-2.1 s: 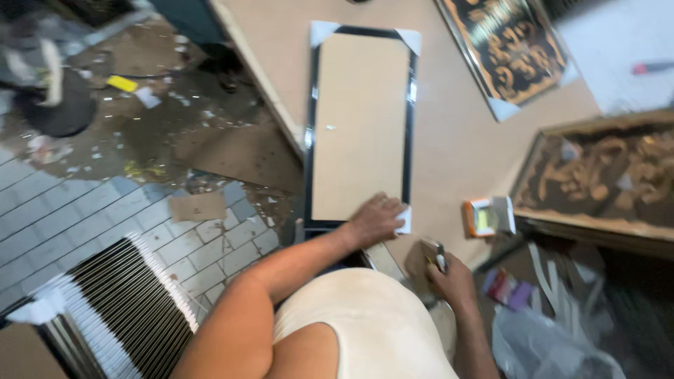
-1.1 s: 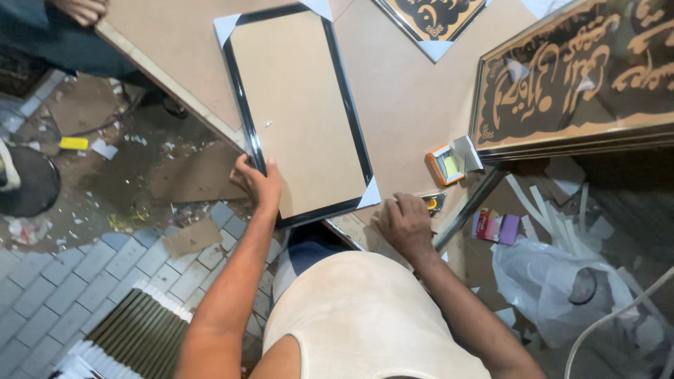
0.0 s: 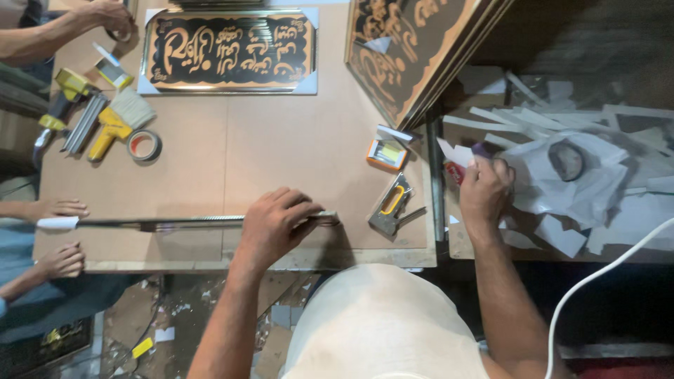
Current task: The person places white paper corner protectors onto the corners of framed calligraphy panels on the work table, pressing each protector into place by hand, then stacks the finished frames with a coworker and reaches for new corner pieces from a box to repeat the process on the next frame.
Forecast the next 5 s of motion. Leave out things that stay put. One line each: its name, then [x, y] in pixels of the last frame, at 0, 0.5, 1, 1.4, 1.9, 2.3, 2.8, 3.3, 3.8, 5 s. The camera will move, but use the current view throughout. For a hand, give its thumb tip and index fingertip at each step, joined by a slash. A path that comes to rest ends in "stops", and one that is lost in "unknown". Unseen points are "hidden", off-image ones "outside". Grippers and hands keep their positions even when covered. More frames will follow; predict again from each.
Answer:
black framed calligraphy panel: [190, 223] [205, 207] [197, 212] [176, 233] [207, 232] [196, 231] [201, 231] [203, 233] [110, 218] [58, 279]
black framed calligraphy panel: [229, 51] [229, 51] [229, 51] [229, 51] [229, 51] [229, 51] [229, 51] [229, 51] [229, 51] [212, 73]
metal staple gun with yellow grip: [392, 206] [392, 206] [392, 206] [392, 206] [382, 225] [339, 222] [360, 211] [367, 198] stops
white paper corner protector: [455, 154] [328, 186] [323, 199] [315, 218] [316, 212] [310, 211] [305, 213] [306, 211] [259, 156] [142, 232]
left hand: [316, 223]/[317, 209] [317, 193]/[310, 161] [317, 205]/[312, 193] [312, 226]/[306, 214] [324, 222]/[315, 223] [314, 228]/[308, 215] [256, 243]/[247, 244] [196, 267]/[191, 269] [97, 305]/[109, 265] [195, 322]/[180, 333]
right hand: [469, 163]/[471, 160] [339, 199]/[343, 192] [335, 201]/[335, 196] [332, 212]/[343, 196] [391, 237]/[387, 220] [329, 230]/[342, 226] [332, 225]/[346, 209] [295, 184]/[301, 185] [249, 190]/[239, 179] [265, 102]/[284, 80]

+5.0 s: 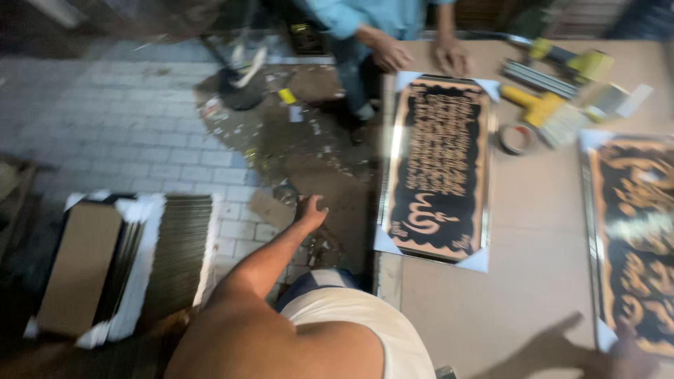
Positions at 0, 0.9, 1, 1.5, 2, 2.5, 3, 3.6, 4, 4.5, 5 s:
black framed calligraphy panel: [637, 242] [610, 295] [606, 303] [454, 235] [446, 149] [497, 198] [490, 193] [490, 193] hidden hidden hidden
black framed calligraphy panel: outside outside outside outside outside outside outside [610, 332] outside outside outside
left hand: [335, 200]/[326, 184] [458, 232]/[467, 229] [482, 244]/[495, 245] [404, 222]/[411, 208] [412, 161]/[414, 139] [414, 164]/[407, 141] [418, 164]/[422, 150] outside outside outside outside

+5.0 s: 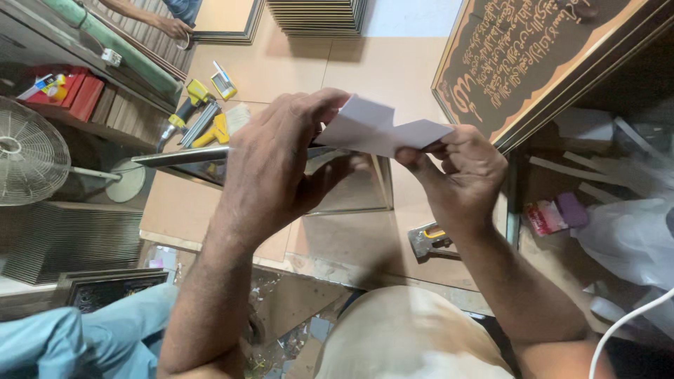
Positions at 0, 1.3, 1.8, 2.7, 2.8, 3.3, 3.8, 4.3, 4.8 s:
black framed calligraphy panel: [311, 174] [317, 239] [309, 228] [315, 222] [316, 229] [281, 237] [276, 226] [268, 230] [277, 218]
metal staple gun with yellow grip: [430, 241] [436, 234] [447, 258] [452, 237] stops
white paper corner protector: [379, 128] [394, 255] [395, 251] [399, 251] hidden hidden hidden hidden hidden
left hand: [360, 161]/[334, 103] [402, 277]/[401, 279] [403, 268]/[392, 261] [305, 265]/[277, 266] [305, 270]/[275, 266] [322, 234]/[310, 225] [361, 231]/[343, 233] [398, 257]/[399, 244] [382, 244]/[389, 225]
right hand: [411, 149]/[425, 140] [438, 265]/[431, 237] [448, 265]/[457, 255] [413, 269]/[406, 249] [406, 269]/[392, 250] [642, 196]/[652, 199] [536, 223]/[554, 218] [577, 207]/[576, 208] [461, 238]/[467, 230]

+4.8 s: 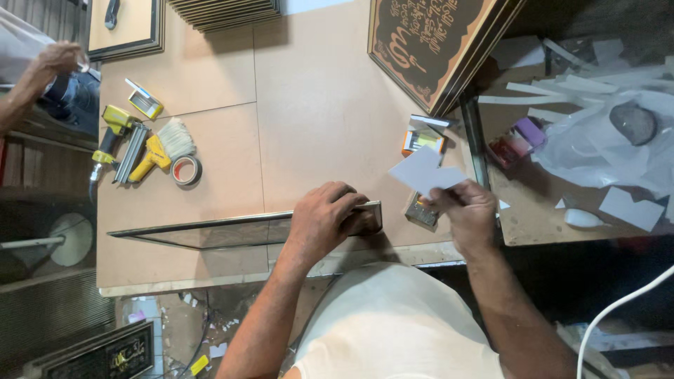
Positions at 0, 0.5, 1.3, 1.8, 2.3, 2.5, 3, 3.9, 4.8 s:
black framed calligraphy panel: [244, 228] [249, 229] [225, 247] [254, 246] [250, 246] [250, 247] [249, 243] [253, 274] [235, 241]
metal staple gun with yellow grip: [423, 211] [423, 211] [423, 211] [407, 202] [367, 222] [355, 222] [365, 217] [405, 219] [405, 219]
white paper corner protector: [424, 173] [373, 199] [370, 215] [350, 209] [349, 212] [348, 211] [344, 213] hidden hidden
left hand: [361, 219]/[362, 197] [360, 204]/[356, 178] [352, 225]/[348, 214] [358, 223]/[353, 225] [354, 225]/[347, 214] [354, 224]/[348, 213] [263, 239]/[238, 232] [210, 308]/[224, 283] [200, 231]/[164, 221]
right hand: [436, 190]/[440, 180] [384, 210]/[387, 203] [372, 207]/[372, 194] [428, 223]/[414, 203] [384, 229]/[393, 220] [367, 230]/[379, 220] [375, 225]/[391, 209] [412, 167]/[422, 153] [492, 153]/[501, 146]

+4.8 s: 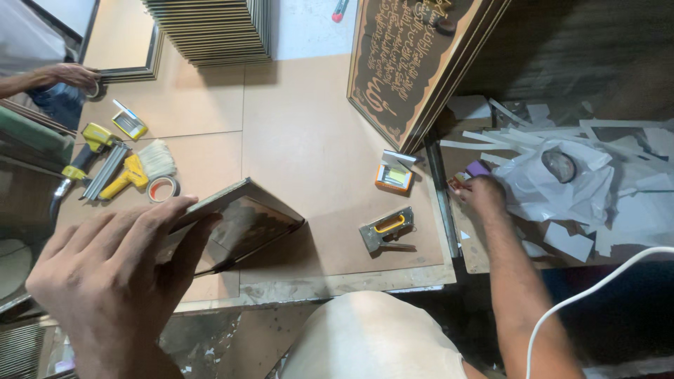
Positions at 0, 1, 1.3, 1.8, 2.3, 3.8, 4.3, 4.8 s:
black framed calligraphy panel: [232, 226] [196, 223] [212, 225] [136, 312] [260, 281] [249, 279] [248, 253] [230, 236]
metal staple gun with yellow grip: [388, 230] [388, 230] [388, 230] [388, 230] [371, 236] [406, 211] stops
white paper corner protector: hidden hidden hidden hidden [154, 279] [116, 273] [111, 264] [104, 252]
white paper corner protector: hidden hidden hidden hidden [212, 201] [192, 213] hidden hidden
white paper corner protector: hidden [255, 160] [241, 171] [266, 230] [353, 263] [356, 249] hidden hidden
left hand: [202, 215]/[174, 203] [232, 195]/[183, 141] [221, 191]/[188, 165] [260, 247]/[235, 215] [365, 279]/[361, 287] [269, 301]/[230, 301] [290, 240]/[273, 239] [348, 214]/[343, 206]
right hand: [450, 188]/[458, 183] [293, 168]/[301, 148] [272, 177]/[275, 158] [253, 218]/[253, 223] [386, 252]/[377, 233] [368, 260]/[354, 240] [456, 194]/[466, 184] [441, 184]/[440, 182]

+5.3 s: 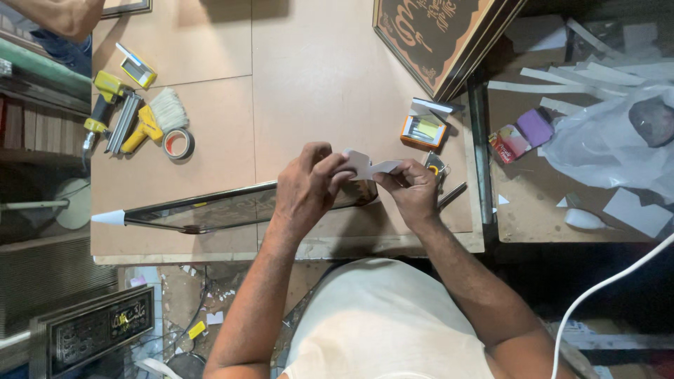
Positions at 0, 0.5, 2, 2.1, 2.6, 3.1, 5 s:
black framed calligraphy panel: [234, 205] [224, 214] [234, 216] [235, 215] [237, 221] [191, 225] [123, 253]
metal staple gun with yellow grip: [435, 172] [435, 172] [368, 203] [367, 202] [389, 192] [413, 179] [413, 179]
white paper corner protector: [108, 218] [105, 230] [194, 301] [194, 301] [190, 304] [132, 289] hidden
white paper corner protector: hidden hidden [152, 234] [152, 234] [149, 238] [145, 211] hidden
white paper corner protector: [369, 166] [362, 182] [335, 197] [334, 196] [327, 206] [313, 204] [215, 232]
left hand: [351, 172]/[342, 150] [355, 192]/[346, 176] [340, 213]/[332, 204] [341, 213]/[332, 204] [316, 249]/[299, 213] [187, 271]/[192, 250] [114, 254]/[118, 248]
right hand: [378, 177]/[385, 173] [368, 173]/[363, 179] [355, 216]/[373, 207] [351, 215]/[369, 206] [369, 210]/[388, 197] [456, 66]/[480, 35] unknown

